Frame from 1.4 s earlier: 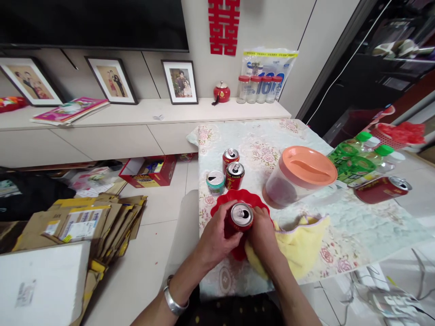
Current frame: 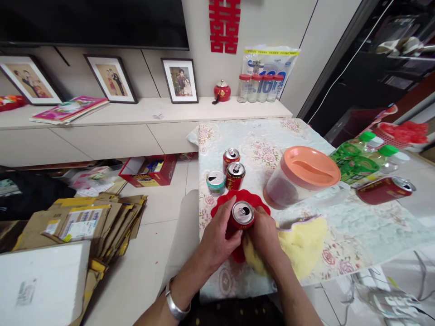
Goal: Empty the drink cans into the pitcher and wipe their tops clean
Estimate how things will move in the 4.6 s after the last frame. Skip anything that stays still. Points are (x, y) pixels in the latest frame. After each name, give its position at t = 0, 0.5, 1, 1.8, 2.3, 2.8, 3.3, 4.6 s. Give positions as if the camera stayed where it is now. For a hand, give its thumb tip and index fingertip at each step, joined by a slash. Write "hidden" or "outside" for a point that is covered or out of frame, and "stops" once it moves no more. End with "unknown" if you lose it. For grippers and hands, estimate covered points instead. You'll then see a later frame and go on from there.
right hand: (248, 218)/(242, 216) (259, 215)/(255, 207) (253, 212)/(245, 207) (259, 217)/(257, 212) (256, 212)/(248, 210) (254, 221)/(249, 221) (261, 215)/(257, 217) (260, 209)/(261, 209)

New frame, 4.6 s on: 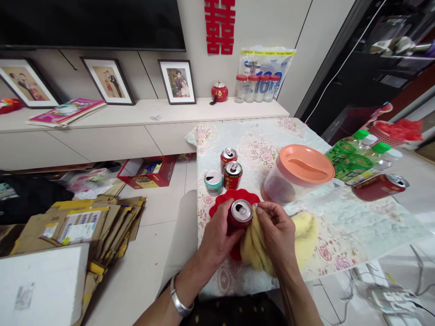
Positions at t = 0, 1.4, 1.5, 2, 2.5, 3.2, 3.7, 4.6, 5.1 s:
right hand: (257, 207)/(258, 207) (254, 207)/(249, 204) (252, 208)/(246, 207) (250, 220)/(242, 214) (255, 217)/(252, 216) (249, 201)/(247, 199) (247, 208)/(241, 209) (249, 220)/(241, 209) (255, 219)/(251, 207)

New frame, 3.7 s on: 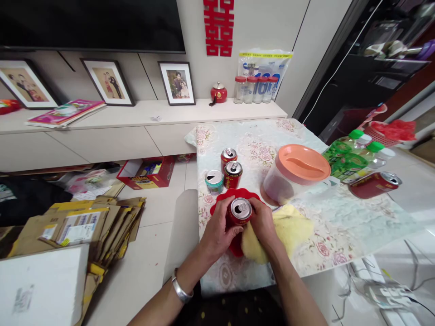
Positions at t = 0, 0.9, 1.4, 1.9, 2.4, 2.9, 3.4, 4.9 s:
right hand: (247, 206)/(241, 207) (249, 217)/(242, 207) (254, 217)/(251, 205) (251, 215)/(242, 205) (254, 216)/(251, 207) (256, 210)/(248, 202) (251, 220)/(244, 216) (257, 218)/(253, 212)

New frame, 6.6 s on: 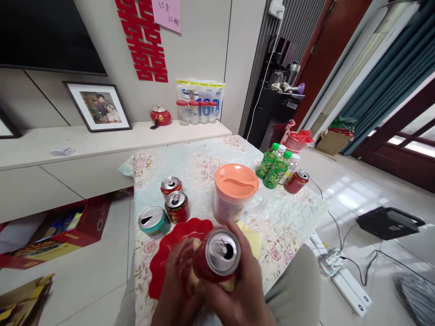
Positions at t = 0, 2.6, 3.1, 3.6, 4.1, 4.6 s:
red drink can: (217, 257) (287, 185) stops
yellow cloth: (246, 246) hidden (234, 259) (228, 262) stops

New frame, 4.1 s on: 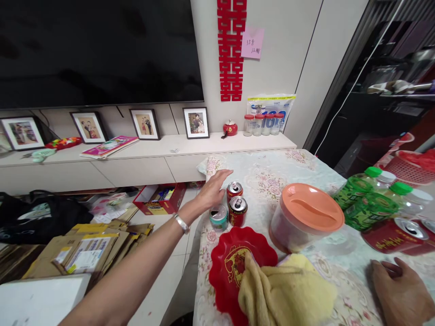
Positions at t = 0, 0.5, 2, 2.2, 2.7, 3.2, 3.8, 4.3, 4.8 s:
yellow cloth: (285, 292) (285, 292) (302, 302) (331, 299) (324, 299) (337, 295) (317, 309) stops
red drink can: (235, 192) (235, 192) (238, 255) (239, 256) (237, 255) (241, 257) stops
clear pitcher with orange lid: (304, 218) (304, 218) (304, 218) (304, 218) (304, 218) (304, 218) (304, 218) (303, 217) (319, 218)
left hand: (221, 190)/(234, 174) (226, 197)/(243, 190) (228, 270)/(241, 239) (235, 273)/(247, 241) (242, 269)/(240, 232) (245, 273)/(246, 236) (248, 273)/(240, 237) stops
right hand: (374, 257)/(392, 258) (376, 256)/(382, 259) outside/(327, 307) (373, 324)/(367, 304) (336, 313)/(333, 287) (303, 291)/(300, 281) (352, 253)/(359, 240) (340, 228)/(351, 252) (365, 237)/(380, 269)

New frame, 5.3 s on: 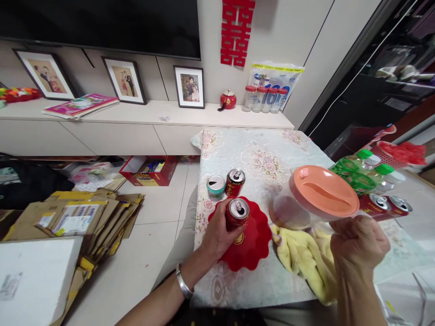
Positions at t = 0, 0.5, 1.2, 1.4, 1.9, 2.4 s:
clear pitcher with orange lid: (312, 199) (313, 198) (296, 207) (291, 209) (283, 209) (279, 208)
right hand: (350, 215)/(357, 238) (353, 209)/(364, 224) (331, 207)/(332, 207) (322, 206)/(327, 208) (311, 205)/(320, 209) (307, 203)/(321, 209)

